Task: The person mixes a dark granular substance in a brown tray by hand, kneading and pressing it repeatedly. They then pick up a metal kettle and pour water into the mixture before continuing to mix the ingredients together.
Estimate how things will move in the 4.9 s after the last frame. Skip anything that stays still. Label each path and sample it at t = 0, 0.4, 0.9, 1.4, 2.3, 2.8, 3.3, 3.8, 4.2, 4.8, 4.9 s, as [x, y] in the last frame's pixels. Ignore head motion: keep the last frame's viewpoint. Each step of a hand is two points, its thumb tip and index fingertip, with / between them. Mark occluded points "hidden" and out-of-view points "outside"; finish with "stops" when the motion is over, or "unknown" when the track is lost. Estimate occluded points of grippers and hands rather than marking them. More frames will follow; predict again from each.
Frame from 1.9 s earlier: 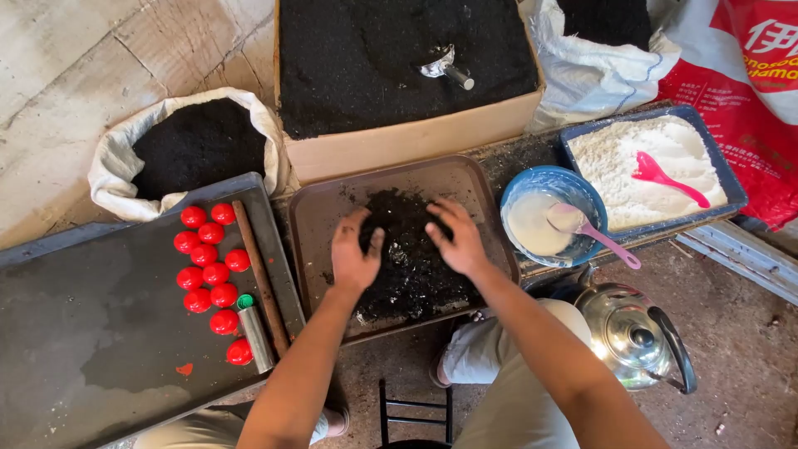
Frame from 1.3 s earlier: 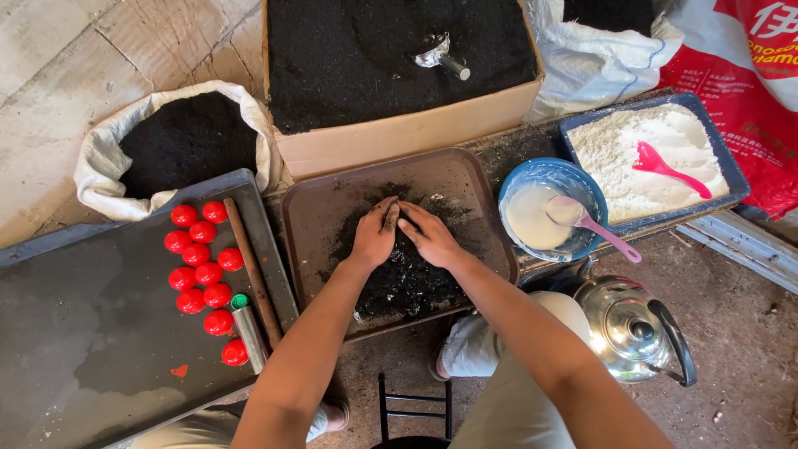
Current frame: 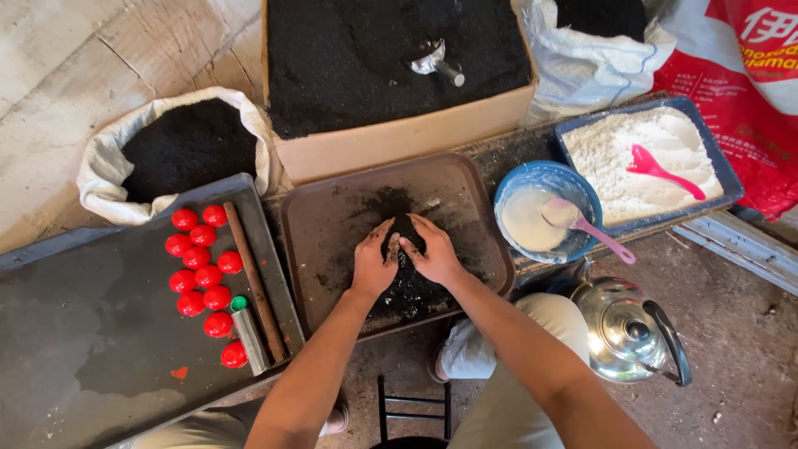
left hand: [395, 239]/[394, 218] [399, 305]/[386, 252] [410, 281]/[392, 239] [395, 265]/[388, 245] [387, 254]/[382, 236] [384, 280]/[353, 247] [386, 252]/[380, 219] [382, 260]/[377, 247] [404, 273]/[392, 242] [393, 251]/[388, 242] [392, 255]/[390, 242]
right hand: [401, 237]/[404, 215] [396, 309]/[389, 244] [402, 292]/[400, 249] [397, 282]/[406, 248] [398, 265]/[400, 236] [419, 255]/[423, 227] [401, 240]/[403, 216] [419, 245]/[416, 245] [404, 272]/[410, 235] [419, 249]/[413, 231] [418, 250]/[417, 232]

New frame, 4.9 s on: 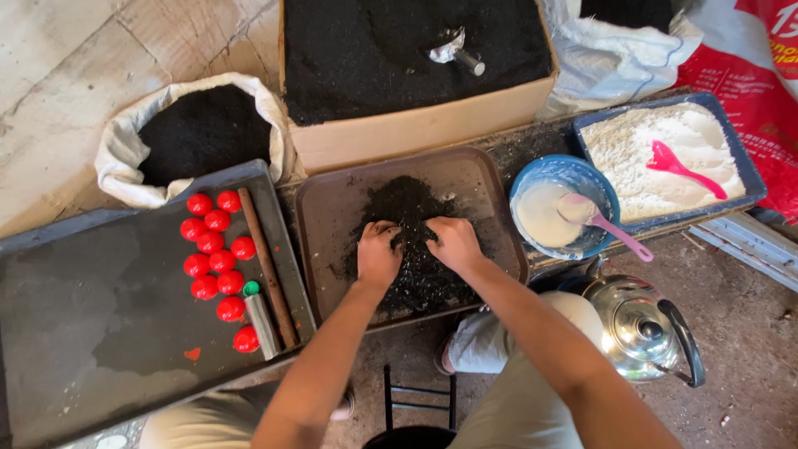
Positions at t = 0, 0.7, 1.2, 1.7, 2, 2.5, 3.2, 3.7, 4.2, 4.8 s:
left hand: [402, 244]/[400, 231] [404, 293]/[391, 232] [376, 305]/[385, 236] [402, 300]/[393, 234] [388, 307]/[389, 235] [400, 296]/[390, 232] [399, 300]/[390, 232] [374, 311]/[370, 238] [419, 266]/[378, 212] [410, 246]/[389, 207]
right hand: [428, 240]/[427, 221] [428, 284]/[423, 226] [481, 289]/[442, 228] [426, 282]/[422, 228] [448, 305]/[433, 236] [424, 292]/[426, 231] [425, 297]/[426, 234] [461, 293]/[452, 222] [421, 284]/[420, 207] [400, 260]/[408, 207]

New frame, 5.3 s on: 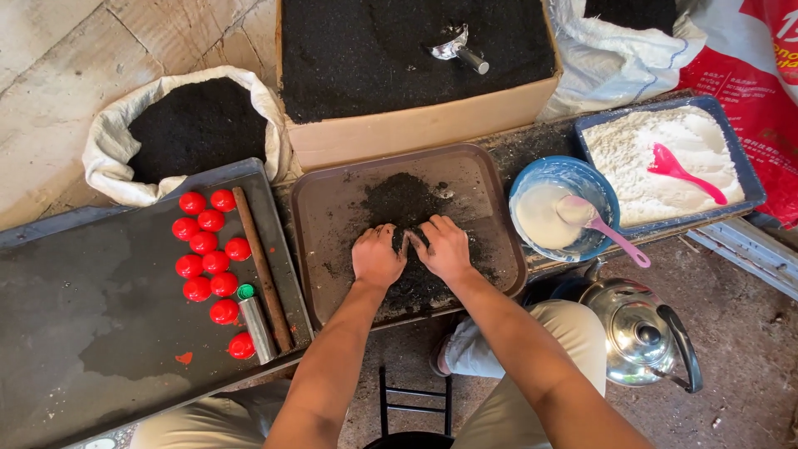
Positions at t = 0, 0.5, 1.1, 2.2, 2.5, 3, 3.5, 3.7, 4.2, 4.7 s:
black granular mixture: [408, 242] [409, 236] [406, 252] [409, 251] [409, 260] [410, 256] [412, 259] [411, 259] [411, 249] [407, 258]
left hand: [401, 247]/[394, 233] [403, 234]/[387, 218] [404, 199]/[398, 192] [407, 245]/[398, 215] [405, 299]/[405, 226] [405, 275]/[399, 234] [394, 269]/[394, 241] [395, 266]/[394, 231] [396, 262]/[397, 227] [380, 301]/[396, 234]
right hand: [415, 236]/[421, 233] [414, 225]/[417, 206] [410, 208]/[401, 186] [401, 264]/[412, 215] [415, 303]/[408, 221] [410, 285]/[412, 228] [425, 274]/[418, 234] [423, 267]/[418, 232] [424, 262]/[411, 220] [418, 304]/[408, 228]

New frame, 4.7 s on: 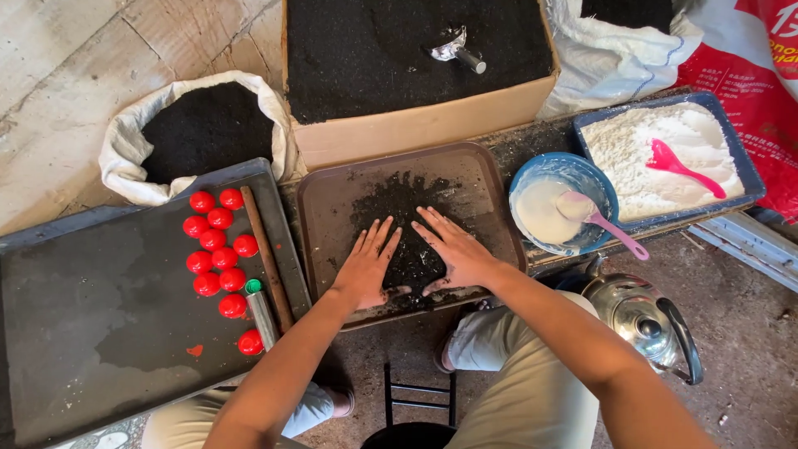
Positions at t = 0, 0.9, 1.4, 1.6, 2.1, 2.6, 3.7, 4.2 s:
left hand: [385, 295]/[400, 230] [395, 257]/[396, 232] [394, 262]/[395, 232] [401, 259]/[399, 230] [405, 227]/[379, 205] [413, 248]/[407, 225] [402, 244]/[397, 231] [418, 295]/[399, 235]
right hand: [422, 297]/[412, 223] [419, 261]/[416, 227] [424, 244]/[418, 225] [428, 265]/[413, 226] [417, 234]/[433, 199] [405, 273]/[402, 221] [422, 249]/[413, 222] [416, 304]/[415, 227]

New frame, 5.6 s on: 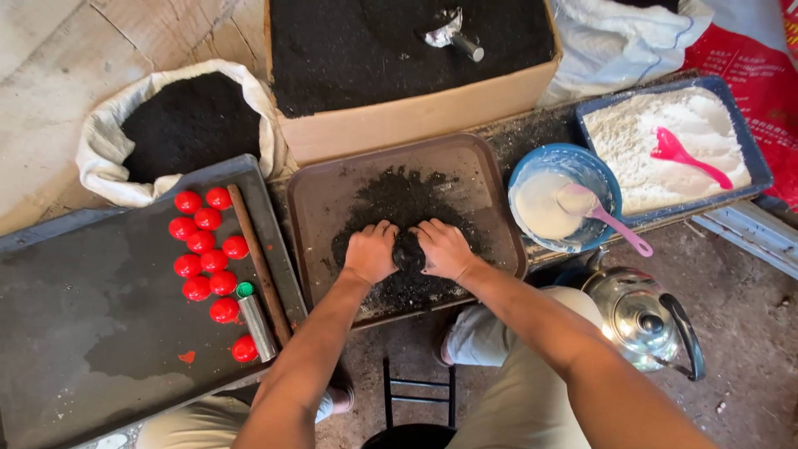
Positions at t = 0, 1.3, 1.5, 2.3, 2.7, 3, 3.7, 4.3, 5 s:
left hand: [395, 254]/[395, 232] [384, 229]/[361, 208] [402, 242]/[387, 206] [402, 263]/[402, 239] [405, 250]/[403, 240] [401, 261]/[401, 236] [399, 249]/[394, 226] [405, 264]/[382, 225] [395, 237]/[392, 225]
right hand: [416, 258]/[420, 239] [412, 230]/[430, 195] [398, 256]/[403, 202] [417, 269]/[405, 229] [415, 278]/[409, 233] [417, 269]/[413, 234] [428, 244]/[414, 224] [424, 248]/[430, 211] [419, 236]/[420, 219]

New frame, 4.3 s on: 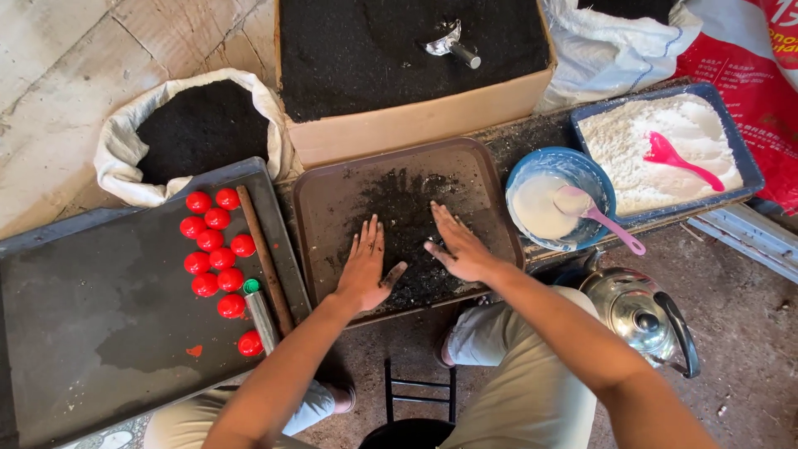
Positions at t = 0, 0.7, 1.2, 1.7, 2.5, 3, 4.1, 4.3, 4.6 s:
left hand: [407, 261]/[384, 225] [398, 238]/[394, 226] [402, 241]/[394, 234] [397, 234]/[387, 207] [391, 307]/[401, 237] [400, 268]/[405, 226] [392, 244]/[357, 223] [405, 242]/[377, 215] [423, 284]/[396, 218]
right hand: [425, 246]/[431, 211] [420, 238]/[422, 220] [425, 237]/[427, 226] [429, 223]/[422, 211] [426, 301]/[425, 231] [411, 273]/[412, 219] [426, 225]/[446, 197] [404, 236]/[417, 204] [407, 299]/[404, 221]

